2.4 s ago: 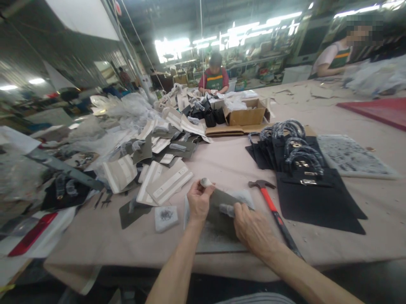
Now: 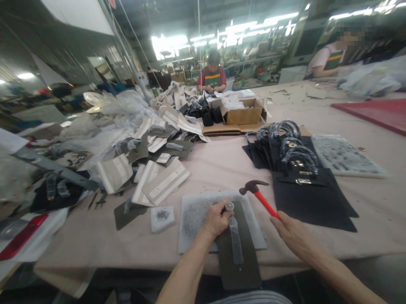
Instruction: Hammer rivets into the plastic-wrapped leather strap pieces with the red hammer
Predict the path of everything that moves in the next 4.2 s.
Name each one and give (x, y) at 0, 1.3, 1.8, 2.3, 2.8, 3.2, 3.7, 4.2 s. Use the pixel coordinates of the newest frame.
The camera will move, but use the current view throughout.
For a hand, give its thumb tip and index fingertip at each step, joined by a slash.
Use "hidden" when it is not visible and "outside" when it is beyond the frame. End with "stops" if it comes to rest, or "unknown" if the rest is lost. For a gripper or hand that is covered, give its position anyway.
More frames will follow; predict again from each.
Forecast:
red-handled claw hammer: (267, 205) (274, 212) stops
metal rivet setting punch: (229, 207) hidden hidden (198, 206) (205, 200) (218, 201) (221, 202) (223, 203)
olive panel with wrapped strap: (167, 182) (167, 182) (175, 181) (186, 179) (237, 245) (237, 251) (233, 239) (233, 240)
right hand: (273, 216)/(275, 224) (166, 206)/(167, 195) unknown

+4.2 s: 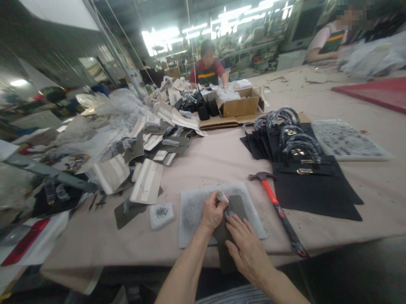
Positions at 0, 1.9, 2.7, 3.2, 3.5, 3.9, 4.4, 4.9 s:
red-handled claw hammer: (275, 203) (265, 196) (254, 195) (254, 195) (254, 195) (254, 195) (258, 194) (262, 193)
metal rivet setting punch: (221, 197) (229, 202) (198, 202) (180, 208) (200, 199) (212, 194) (215, 195) (222, 199)
olive panel with wrapped strap: (233, 232) (237, 238) (235, 238) (229, 218) (231, 228) (232, 234) stops
left hand: (228, 200)/(226, 197) (231, 207)/(233, 205) (206, 203)/(203, 201) (186, 205)/(185, 204) (206, 199)/(205, 196) (219, 195)/(218, 194) (222, 198)/(221, 196) (224, 203)/(227, 200)
right hand: (231, 240)/(224, 225) (274, 209)/(275, 216) (241, 226)/(229, 213) (241, 210)/(240, 203) (231, 225)/(234, 213) (230, 223)/(231, 214) (263, 206)/(263, 203) (262, 212)/(266, 218)

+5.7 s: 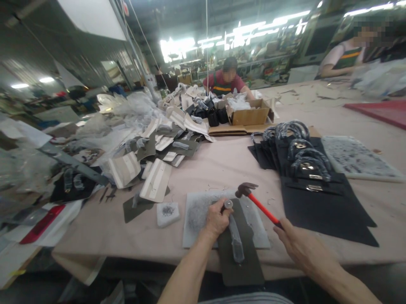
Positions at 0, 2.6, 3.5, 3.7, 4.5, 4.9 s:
red-handled claw hammer: (265, 211) hidden (273, 209) (273, 209) (269, 204) (274, 193)
metal rivet setting punch: (228, 204) (205, 208) (216, 196) (219, 199) (220, 199) (225, 202)
olive panel with wrapped strap: (156, 181) (164, 179) (236, 242) stops
left hand: (231, 209)/(233, 206) (208, 215)/(206, 206) (223, 199)/(221, 196) (226, 201)/(225, 199) (226, 202)/(225, 200) (227, 207)/(229, 204)
right hand: (276, 227)/(279, 232) (153, 179)/(156, 182) (253, 262)/(236, 243) (260, 262)/(236, 243) (269, 211)/(268, 208) (264, 199)/(267, 209)

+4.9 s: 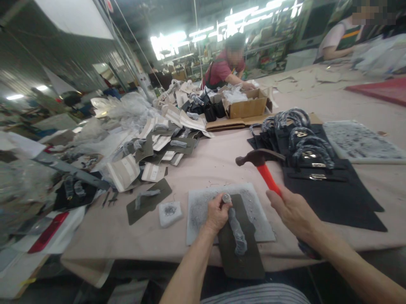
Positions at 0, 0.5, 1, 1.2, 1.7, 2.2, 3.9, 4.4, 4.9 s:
red-handled claw hammer: (275, 187) (286, 195) (273, 201) (277, 209) (277, 209) (277, 209) (312, 192) (283, 209) (282, 210)
metal rivet setting punch: (226, 198) (227, 200) (227, 199) (226, 199) (211, 185) (232, 194) (239, 201) (240, 203) (233, 197)
olive panel with wrapped strap: (239, 236) (239, 236) (239, 236) (239, 236) (241, 224) (242, 234) (246, 240) (246, 240) (245, 236)
left hand: (229, 204)/(230, 201) (230, 205)/(232, 202) (231, 205)/(231, 204) (232, 203)/(230, 201) (220, 188)/(216, 186) (239, 199)/(237, 195) (242, 207)/(244, 206) (243, 208)/(244, 206) (240, 200)/(236, 198)
right hand: (265, 193)/(269, 203) (277, 202)/(280, 213) (272, 202)/(275, 206) (253, 227)/(233, 215) (240, 214)/(239, 211) (239, 228)/(238, 219) (307, 209)/(311, 214) (288, 220)/(288, 224) (251, 239)/(236, 233)

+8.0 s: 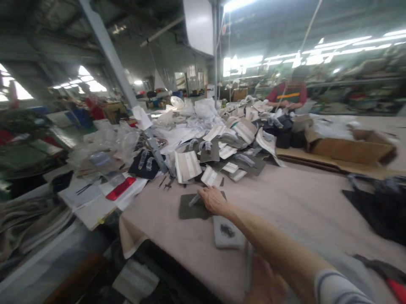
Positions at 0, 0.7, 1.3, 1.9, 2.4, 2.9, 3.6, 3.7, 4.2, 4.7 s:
red-handled claw hammer: (393, 283) (393, 283) (393, 283) (393, 283) (393, 283) outside outside outside hidden outside
metal rivet setting punch: hidden (271, 255) (307, 252) (309, 252) (304, 252) (307, 255) (314, 262) (317, 265) stops
olive panel with wrapped strap: (200, 205) outside outside outside outside stops
left hand: (282, 260)/(284, 248) (282, 262)/(274, 255) (322, 264)/(314, 257) (320, 260)/(313, 256) (315, 258)/(307, 253) (317, 262)/(311, 257) (320, 272)/(321, 267) (322, 274)/(323, 269) (322, 275)/(325, 273) (326, 277)/(326, 274)
right hand: (206, 196)/(199, 191) (336, 300)/(326, 279) outside/(309, 295) (331, 287)/(319, 273) (346, 292)/outside outside outside outside outside unknown

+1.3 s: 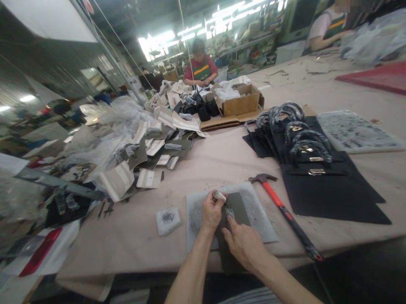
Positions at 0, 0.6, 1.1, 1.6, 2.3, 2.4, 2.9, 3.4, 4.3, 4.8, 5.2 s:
red-handled claw hammer: (281, 206) (281, 206) (281, 206) (279, 204) (279, 206) (278, 197) (292, 180) (288, 192) (282, 209) stops
metal rivet setting punch: (218, 195) (218, 195) (216, 196) (219, 196) (224, 198) (226, 199) (226, 198) (226, 199) (215, 194) (226, 195) (228, 196)
olive panel with wrapped strap: (235, 233) (239, 237) (239, 236) (239, 237) (239, 237) (239, 237) (239, 237) (239, 237) (246, 235) (248, 240) (248, 240)
left hand: (225, 197)/(223, 195) (222, 196)/(222, 195) (220, 196)/(220, 195) (223, 197)/(222, 196) (228, 202)/(228, 198) (229, 203)/(229, 198) (229, 203)/(230, 201) (229, 203)/(230, 201) (223, 197)/(220, 194) (233, 198)/(231, 196) (234, 198)/(233, 197)
right hand: (227, 228)/(229, 220) (234, 207)/(230, 202) (241, 204)/(241, 214) (271, 216)/(276, 216) (269, 199)/(271, 202) (268, 194)/(272, 204) (271, 197)/(276, 206) unknown

